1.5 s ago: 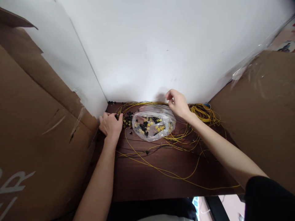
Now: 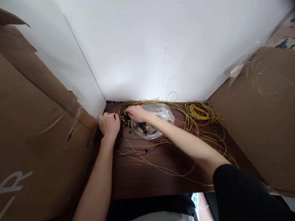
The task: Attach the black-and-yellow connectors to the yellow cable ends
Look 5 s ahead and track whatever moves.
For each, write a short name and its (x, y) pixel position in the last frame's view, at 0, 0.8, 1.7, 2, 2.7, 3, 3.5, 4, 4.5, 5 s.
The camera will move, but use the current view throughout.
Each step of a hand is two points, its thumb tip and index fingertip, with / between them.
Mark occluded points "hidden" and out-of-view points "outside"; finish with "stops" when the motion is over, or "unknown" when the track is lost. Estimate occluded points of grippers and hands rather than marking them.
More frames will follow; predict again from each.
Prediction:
yellow and black cable: (177, 175) (177, 175) (175, 167) (176, 168) (176, 168) (178, 169) (178, 169) (178, 171) (180, 170) (179, 165)
left hand: (117, 114)/(115, 114) (121, 112)/(121, 108) (129, 116)/(131, 115) (124, 122)/(124, 122) (126, 128)/(126, 126) (131, 127)/(132, 126) (143, 118)/(140, 112) (145, 122)/(144, 122) (146, 132)/(140, 136) (153, 125)/(152, 124)
right hand: (129, 114)/(125, 115) (178, 128)/(173, 126) (174, 161)/(173, 162) (156, 137)/(155, 141) (152, 138)/(151, 140) (152, 137)/(151, 139) (149, 145)/(142, 144) (151, 137)/(147, 139) (152, 133)/(149, 135) (152, 137)/(148, 137)

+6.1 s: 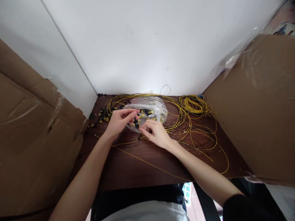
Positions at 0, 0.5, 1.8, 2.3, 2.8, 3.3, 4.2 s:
yellow and black cable: (159, 142) (156, 145) (155, 143) (157, 143) (157, 143) (159, 133) (163, 122)
left hand: (138, 113)/(141, 113) (143, 119)/(145, 120) (138, 117)/(139, 122) (148, 130)/(145, 137) (142, 120)/(142, 125) (142, 118)/(144, 115) (141, 115)/(140, 116)
right hand: (141, 129)/(141, 132) (143, 127)/(142, 130) (143, 124)/(136, 116) (152, 118)/(147, 110) (156, 114)/(152, 114) (142, 128)/(141, 129) (143, 125)/(142, 127)

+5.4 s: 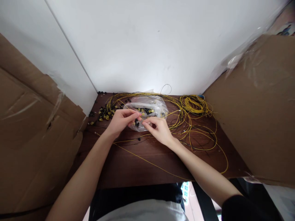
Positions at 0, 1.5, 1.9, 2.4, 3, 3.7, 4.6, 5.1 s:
yellow and black cable: (165, 117) (161, 109) (165, 117) (160, 116) stops
left hand: (140, 114)/(141, 116) (140, 120)/(141, 120) (140, 126)/(141, 124) (141, 123)/(144, 123) (143, 122)/(145, 119) (144, 122)/(147, 120) (146, 121)/(146, 119) (146, 120)/(146, 118)
right hand: (144, 123)/(142, 125) (169, 102)/(162, 98) (167, 103)/(162, 101) (148, 119)/(146, 121) (148, 119)/(148, 122) (150, 121)/(150, 125) (149, 119)/(150, 125) (148, 118)/(148, 122)

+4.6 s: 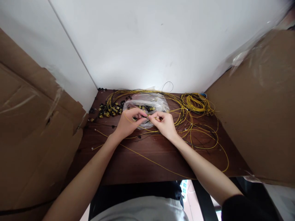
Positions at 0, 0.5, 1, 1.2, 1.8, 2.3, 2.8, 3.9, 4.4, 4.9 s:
yellow and black cable: (161, 115) (161, 115) (161, 115) (161, 115) (154, 115) (153, 117) (152, 117) (151, 117) stops
left hand: (147, 119)/(147, 117) (147, 118)/(147, 116) (147, 118)/(147, 116) (147, 118)/(147, 114) (145, 116)/(147, 118) (146, 116)/(144, 123) (146, 115)/(147, 123) (148, 118)/(148, 116) stops
right hand: (150, 117)/(151, 123) (149, 115)/(149, 120) (149, 116)/(149, 121) (149, 116)/(149, 121) (152, 113)/(150, 114) (151, 115)/(150, 111) (150, 114)/(151, 117) (149, 114)/(150, 117) (150, 114)/(150, 114) (148, 115)/(147, 115)

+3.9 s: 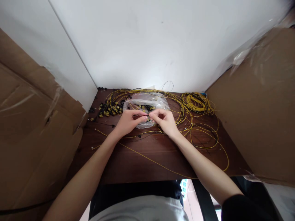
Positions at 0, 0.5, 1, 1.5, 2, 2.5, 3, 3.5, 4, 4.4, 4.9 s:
yellow and black cable: (151, 116) (151, 116) (150, 116) (150, 115) (149, 114) (151, 110) (151, 110) (149, 110) stops
small black-and-yellow connector: (147, 115) (147, 115) (147, 114) (147, 114) (146, 114) (149, 110) (148, 109) (147, 110) stops
left hand: (148, 118)/(148, 116) (148, 118)/(148, 116) (147, 116)/(148, 114) (147, 116)/(148, 115) (146, 116)/(147, 115) (149, 111)/(151, 110) (147, 112)/(150, 110) (146, 111)/(148, 110) stops
right hand: (150, 114)/(150, 117) (150, 113)/(150, 114) (148, 114)/(147, 115) (150, 112)/(149, 114) (149, 111)/(149, 113) (151, 108)/(151, 110) (151, 108)/(150, 110) (150, 106)/(148, 111) stops

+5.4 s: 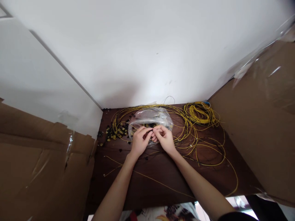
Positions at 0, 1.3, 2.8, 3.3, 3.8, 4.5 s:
right hand: (154, 130)/(153, 131) (153, 130)/(153, 131) (156, 129)/(156, 127) stops

